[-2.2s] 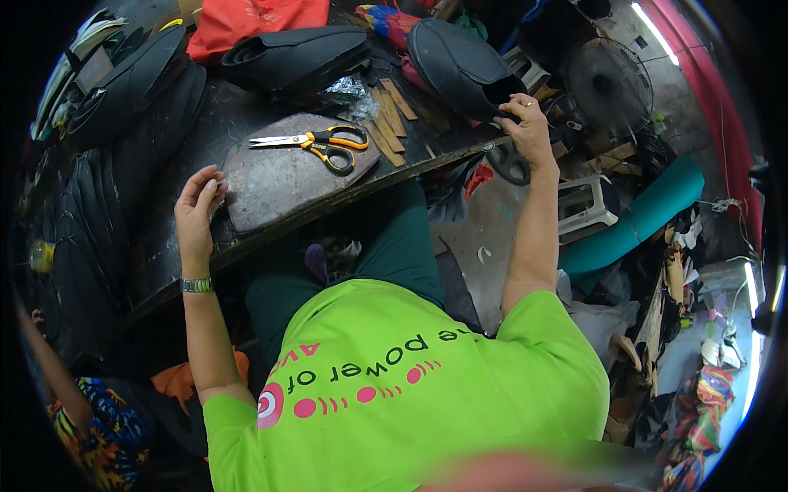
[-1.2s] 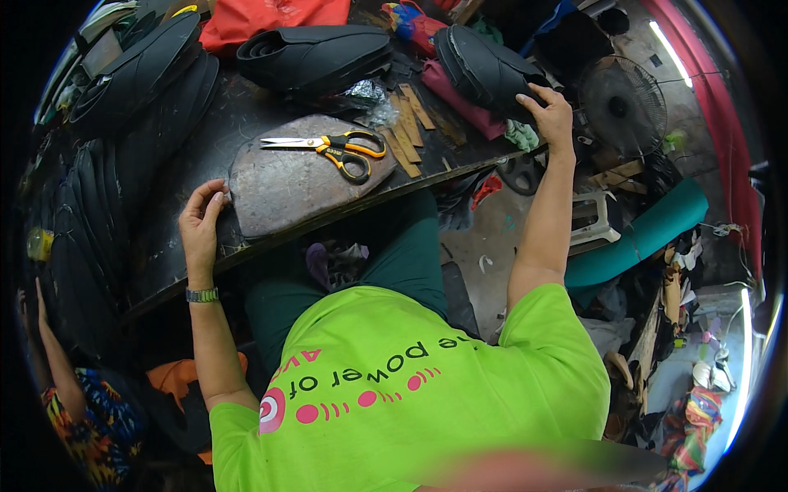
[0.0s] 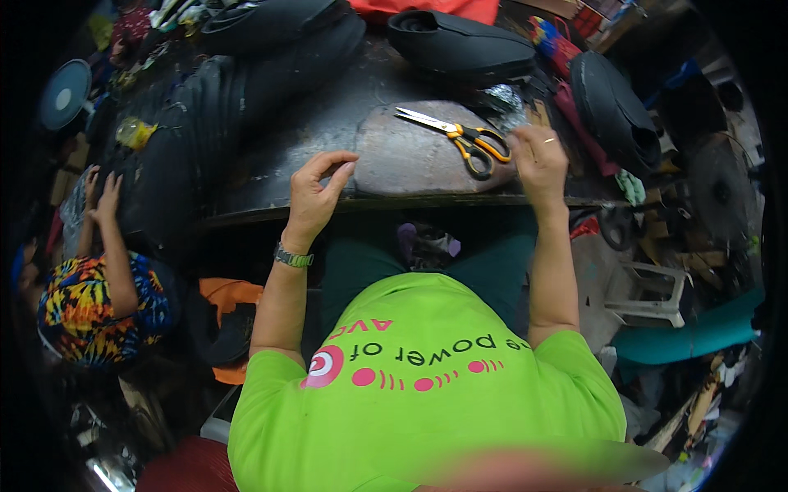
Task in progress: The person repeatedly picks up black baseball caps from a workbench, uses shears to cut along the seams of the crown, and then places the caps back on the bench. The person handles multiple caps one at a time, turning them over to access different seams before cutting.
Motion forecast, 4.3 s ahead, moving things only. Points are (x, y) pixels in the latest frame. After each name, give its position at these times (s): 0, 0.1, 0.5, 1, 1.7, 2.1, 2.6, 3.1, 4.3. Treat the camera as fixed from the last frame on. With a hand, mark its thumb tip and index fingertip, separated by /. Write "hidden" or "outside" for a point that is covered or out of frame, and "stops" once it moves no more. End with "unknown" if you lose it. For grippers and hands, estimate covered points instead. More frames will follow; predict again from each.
black cap-like shoe upper: (271, 18) (271, 18) (293, 6) (296, 3) (319, 42) (362, 148) (393, 170) (403, 170) (392, 161)
left hand: (348, 162)/(351, 152) (322, 133)/(326, 122) (251, 31)/(242, 10) (243, 31)/(234, 18) (304, 150)/(292, 126) (345, 175)/(330, 159) (328, 203)/(328, 189) (338, 154)/(352, 166) (372, 135)/(379, 116)
right hand: (519, 140)/(524, 132) (487, 149)/(489, 136) (480, 153)/(485, 138) (477, 152)/(481, 139) (472, 151)/(478, 138) (449, 149)/(450, 140) (435, 160)/(408, 152) (464, 155)/(439, 144) (439, 136)/(433, 105)

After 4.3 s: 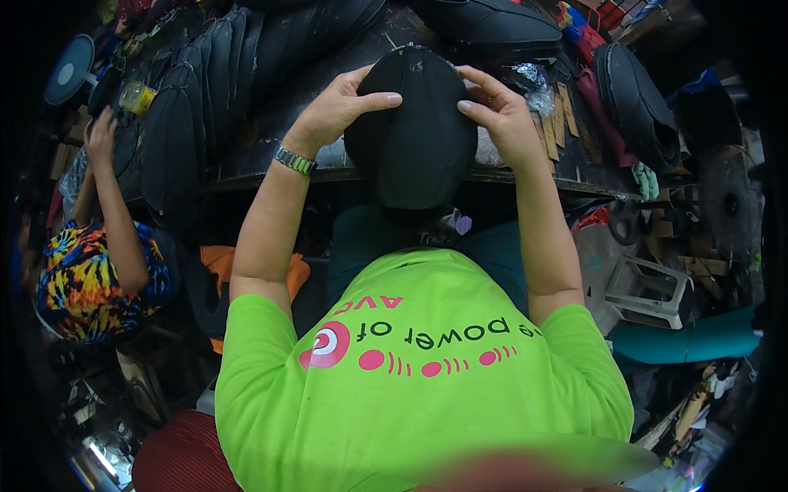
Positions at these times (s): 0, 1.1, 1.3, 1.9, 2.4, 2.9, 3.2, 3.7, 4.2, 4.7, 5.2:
orange and black shears: hidden (485, 137) (482, 166) (476, 180) (475, 192) (479, 189) (469, 188) (450, 106) stops
black cap-like shoe upper: (411, 129) (360, 187) (358, 194) (364, 205) (367, 212) (369, 212) (371, 210) (366, 134) (345, 144) (350, 110) (365, 93)
left hand: (393, 99)/(401, 82) (363, 170)/(380, 145) (362, 182)/(378, 160) (368, 201)/(387, 180) (370, 212)/(393, 192) (376, 212)/(396, 193) (376, 209)/(392, 192) (312, 96)/(319, 82) (294, 104)/(297, 92) (279, 102)/(292, 92) (366, 134)/(345, 108)
right hand: (463, 106)/(458, 75) (506, 177)/(501, 154) (505, 205)/(497, 175) (500, 214)/(494, 191) (508, 225)/(494, 193) (508, 223)/(497, 192) (496, 212)/(489, 192) (475, 137)/(480, 115) (646, 99)/(649, 93) (453, 116)/(415, 126) (409, 118)/(395, 106)

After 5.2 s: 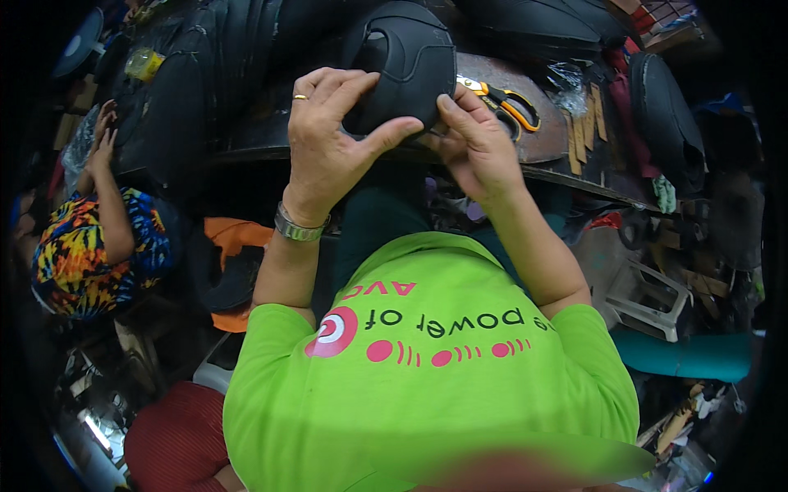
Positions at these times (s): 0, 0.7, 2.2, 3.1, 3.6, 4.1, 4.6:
orange and black shears: (485, 93) (488, 94) (514, 80) stops
black cap-like shoe upper: (399, 71) (338, 87) (397, 104) (395, 139) (666, 141) (694, 156) hidden
left hand: (396, 116)/(375, 85) (234, 128)/(242, 133) (446, 184)/(435, 156) (320, 122)/(341, 112) (340, 64)/(354, 43) (343, 84)/(352, 71) (340, 82)/(346, 69)
right hand: (445, 103)/(430, 89) (515, 122)/(518, 109) (532, 114)/(540, 95) (491, 141)/(469, 103) (705, 180)/(714, 159) (723, 213)/(730, 199) (715, 170)/(715, 171)

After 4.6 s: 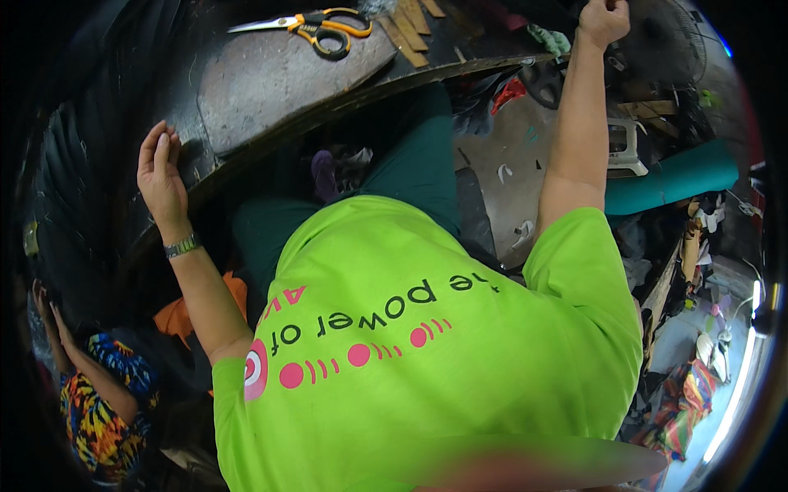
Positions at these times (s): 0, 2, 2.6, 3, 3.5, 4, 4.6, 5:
left hand: (160, 140)/(160, 125) (161, 118)/(161, 105) (170, 119)/(170, 107) (182, 121)/(180, 107) (196, 125)/(195, 114) (198, 125)/(198, 116) (206, 127)/(206, 118) (195, 73)/(196, 60)

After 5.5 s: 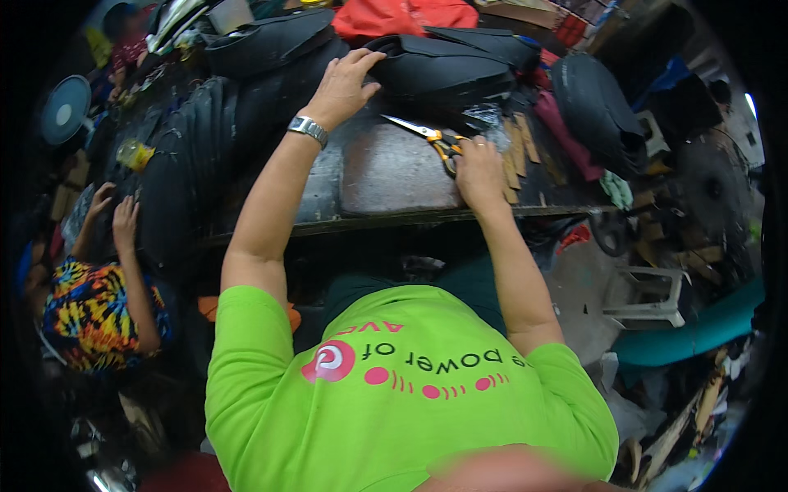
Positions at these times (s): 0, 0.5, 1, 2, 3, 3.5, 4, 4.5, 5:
black cap-like shoe upper: (271, 41) (277, 38) (300, 117) (333, 177) stops
black cap-like shoe upper: (490, 44) (490, 44) (490, 44) (499, 40) (608, 110) (610, 113) (612, 122) (605, 107) (620, 113)
left hand: (371, 81)/(380, 52) (232, 62)/(232, 38) (335, 192)/(336, 157) (289, 179)/(293, 174) (289, 179)/(293, 173) stops
right hand: (457, 158)/(462, 146) (456, 159)/(460, 148) (454, 160)/(460, 149) (526, 41)/(528, 31) (624, 154)/(640, 150) (638, 155)/(663, 162) (651, 185)/(665, 193) (634, 148)/(654, 153) (602, 160)/(626, 166)

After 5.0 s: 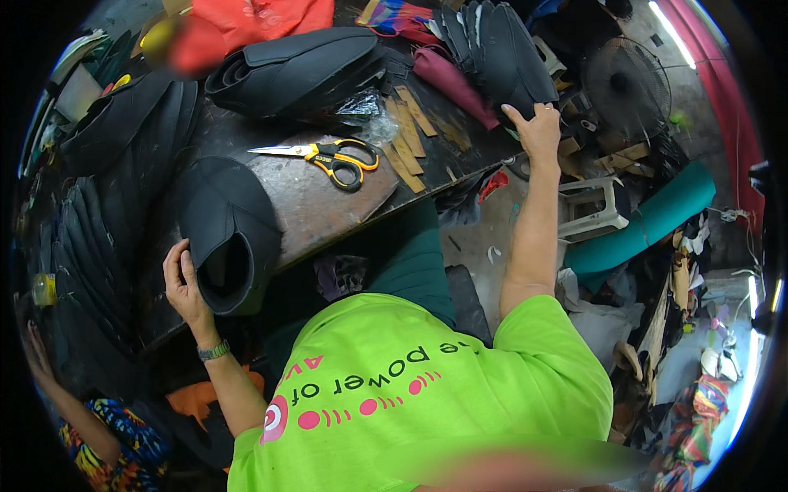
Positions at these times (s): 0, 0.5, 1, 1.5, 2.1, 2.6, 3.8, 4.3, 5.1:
orange and black shears: (315, 153) (315, 153) (315, 153) (315, 153) (315, 153) (315, 153) (339, 165) (334, 149) (308, 155)
black cap-like shoe upper: (229, 234) (230, 233) (232, 233) (247, 222) (247, 222) (248, 222) (249, 233) (272, 248) (267, 253)
stack of black shoe uppers: (499, 57) (494, 54) (489, 57) (511, 43) (401, 11) (399, 13) (417, 18) stops
black cap-like shoe upper: (517, 57) (514, 54) (505, 52) (528, 41) (405, 6) (401, 9) (419, 11) stops
left hand: (183, 253)/(184, 241) (183, 253)/(184, 241) (200, 258)/(190, 233) (210, 250)/(207, 222) (210, 253)/(209, 227) (212, 252)/(210, 225) (215, 194)/(198, 179) (245, 182)/(232, 172) (237, 182)/(239, 174)
right hand: (505, 108)/(532, 107) (508, 106)/(526, 94) (501, 90)/(512, 94) (525, 62)/(522, 66) (409, 39)/(430, 32) (406, 40)/(426, 29) (381, 173)/(377, 153) (374, 170)/(380, 149) (351, 170)/(346, 148)

